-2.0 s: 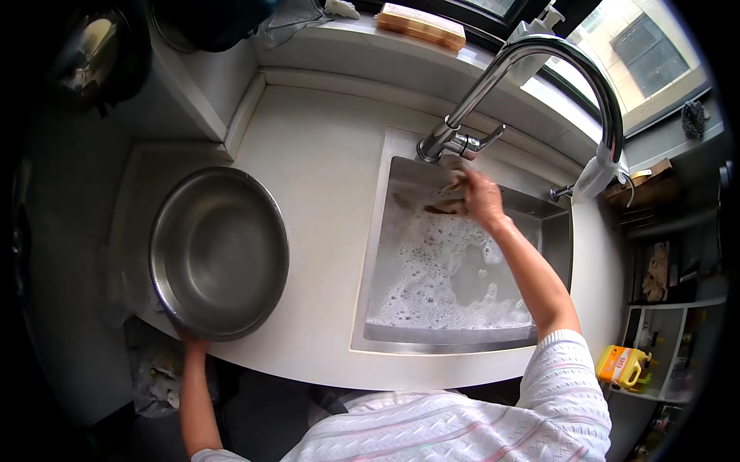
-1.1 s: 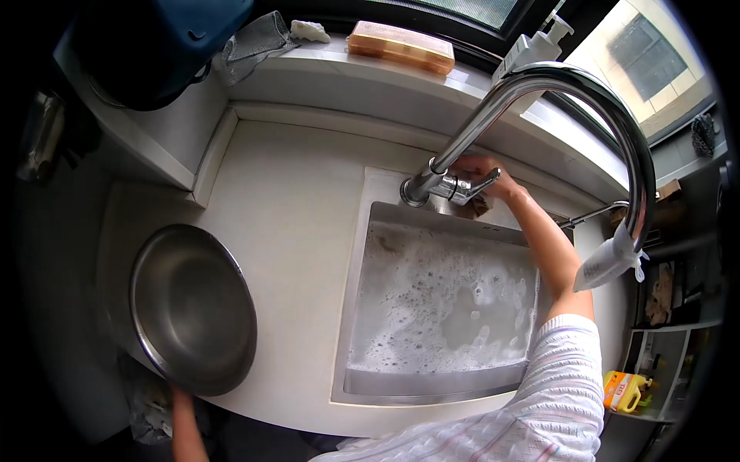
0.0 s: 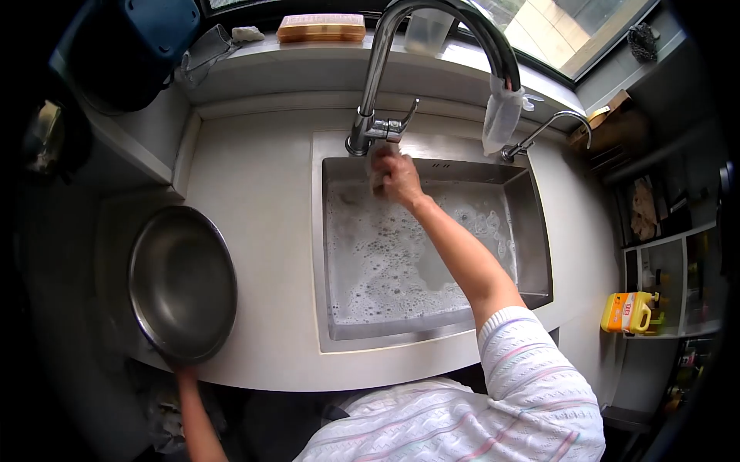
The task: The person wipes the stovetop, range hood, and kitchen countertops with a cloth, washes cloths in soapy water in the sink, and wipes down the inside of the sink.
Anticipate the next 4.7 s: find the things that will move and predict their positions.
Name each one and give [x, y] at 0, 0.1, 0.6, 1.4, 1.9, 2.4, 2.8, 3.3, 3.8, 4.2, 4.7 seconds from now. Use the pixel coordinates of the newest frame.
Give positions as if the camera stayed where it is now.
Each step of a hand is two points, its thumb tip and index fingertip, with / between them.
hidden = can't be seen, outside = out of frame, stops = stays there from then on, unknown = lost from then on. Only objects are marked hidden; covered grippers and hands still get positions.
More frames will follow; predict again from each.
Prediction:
brown cloth: [382, 185] [377, 229] [425, 238] [440, 256] [458, 233] [460, 288] [453, 262] [443, 258] [447, 274] [440, 285] [408, 251]
light grey dishcloth: [382, 158] [374, 190] [412, 246] [433, 269] [442, 250] [451, 265] [448, 247] [443, 220] [455, 239] [453, 247] [414, 241]
right hand: [389, 175]/[378, 165] [385, 209]/[373, 202] [434, 265]/[433, 256] [448, 251]/[446, 256] [470, 243]/[473, 242] [465, 301]/[464, 294] [459, 224]/[436, 231] [421, 228]/[433, 226] [448, 217]/[430, 220] [447, 207]/[449, 233] [417, 206]/[407, 218]

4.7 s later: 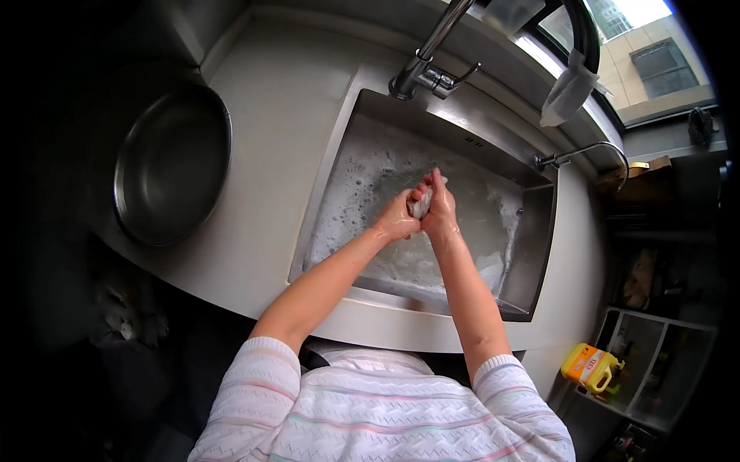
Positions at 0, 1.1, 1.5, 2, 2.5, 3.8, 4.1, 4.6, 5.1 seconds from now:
brown cloth: [414, 210] [292, 104] [291, 103] [291, 102] [292, 103] stops
light grey dishcloth: [423, 202] [449, 146] [398, 131] [407, 123] [364, 142] [333, 266] [321, 259] [437, 292] [481, 300]
left hand: [422, 221]/[418, 206] [299, 128]/[282, 95] [295, 127]/[282, 93] [296, 128]/[283, 94] [300, 130]/[284, 95] [299, 128]/[287, 96] [298, 126]/[285, 96] stops
right hand: [439, 168]/[425, 177] [455, 138]/[450, 137] [400, 131]/[405, 133] [416, 117]/[411, 117] [358, 143]/[355, 134] [318, 257]/[320, 258] [317, 259]/[320, 260] [433, 290]/[432, 294] [477, 297]/[480, 301]

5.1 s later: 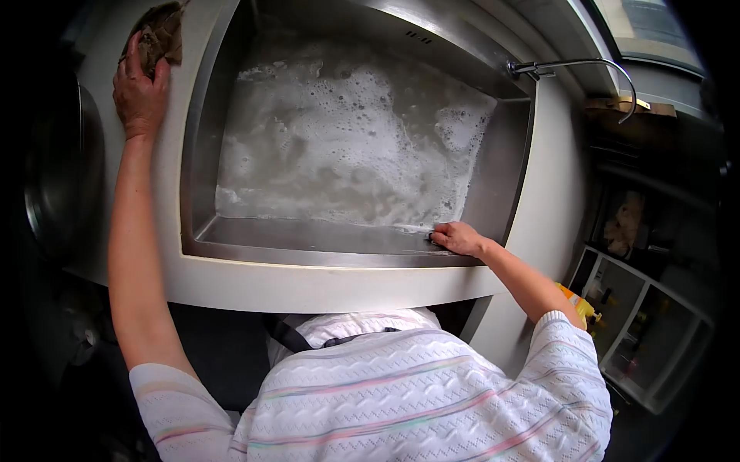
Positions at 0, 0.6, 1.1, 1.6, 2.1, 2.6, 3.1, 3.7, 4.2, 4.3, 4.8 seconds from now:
brown cloth: [158, 36] [146, 72] [148, 56] [140, 68] [141, 53] [144, 53] [144, 50] [151, 55] [152, 62] [152, 58] [142, 54]
light grey dishcloth: [437, 238] [486, 111] [483, 118] [469, 118] [493, 103] [317, 20] [329, 13] [463, 92] [348, 63] [332, 66] [397, 100]
left hand: [160, 56]/[141, 30] [146, 73]/[128, 53] [148, 64]/[129, 43] [140, 72]/[122, 52] [143, 65]/[123, 41] [146, 63]/[124, 40] [146, 65]/[124, 41] [147, 65]/[126, 42] [151, 74]/[124, 47] stops
right hand: [432, 235]/[437, 239] [478, 126]/[478, 124] [490, 129]/[493, 129] [458, 135]/[457, 132] [499, 91]/[495, 93] [319, 34]/[312, 25] [332, 26]/[322, 17] [450, 99]/[448, 97] [331, 69]/[335, 66] [309, 71]/[312, 65] [381, 98]/[384, 97]

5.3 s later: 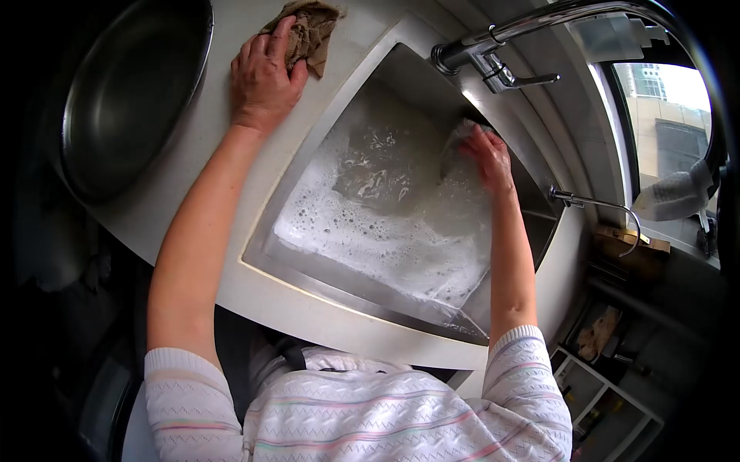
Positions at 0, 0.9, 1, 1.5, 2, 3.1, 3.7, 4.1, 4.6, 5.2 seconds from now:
brown cloth: [305, 36] [298, 34] [298, 33] [301, 35] [300, 39] [302, 36] [302, 35] [299, 48] [303, 56] [299, 57]
light grey dishcloth: [465, 141] [400, 54] [382, 66] [352, 110] [355, 114] [361, 178] [280, 230] [343, 256] [338, 264] [390, 290]
right hand: [477, 127]/[467, 133] [384, 58]/[390, 61] [371, 72]/[375, 64] [333, 132]/[334, 115] [340, 118]/[338, 101] [365, 171]/[366, 173] [278, 240]/[272, 225] [340, 257]/[337, 252] [342, 282]/[336, 270] [400, 317]/[389, 298]

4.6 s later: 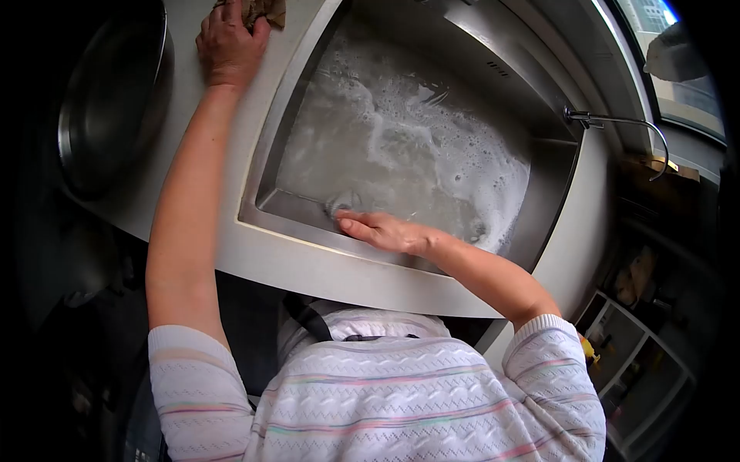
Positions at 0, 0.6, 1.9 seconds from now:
light grey dishcloth: [342, 209] [402, 231] [487, 244]
right hand: [346, 225]/[344, 219] [415, 258]/[405, 241] [485, 242]/[483, 238]

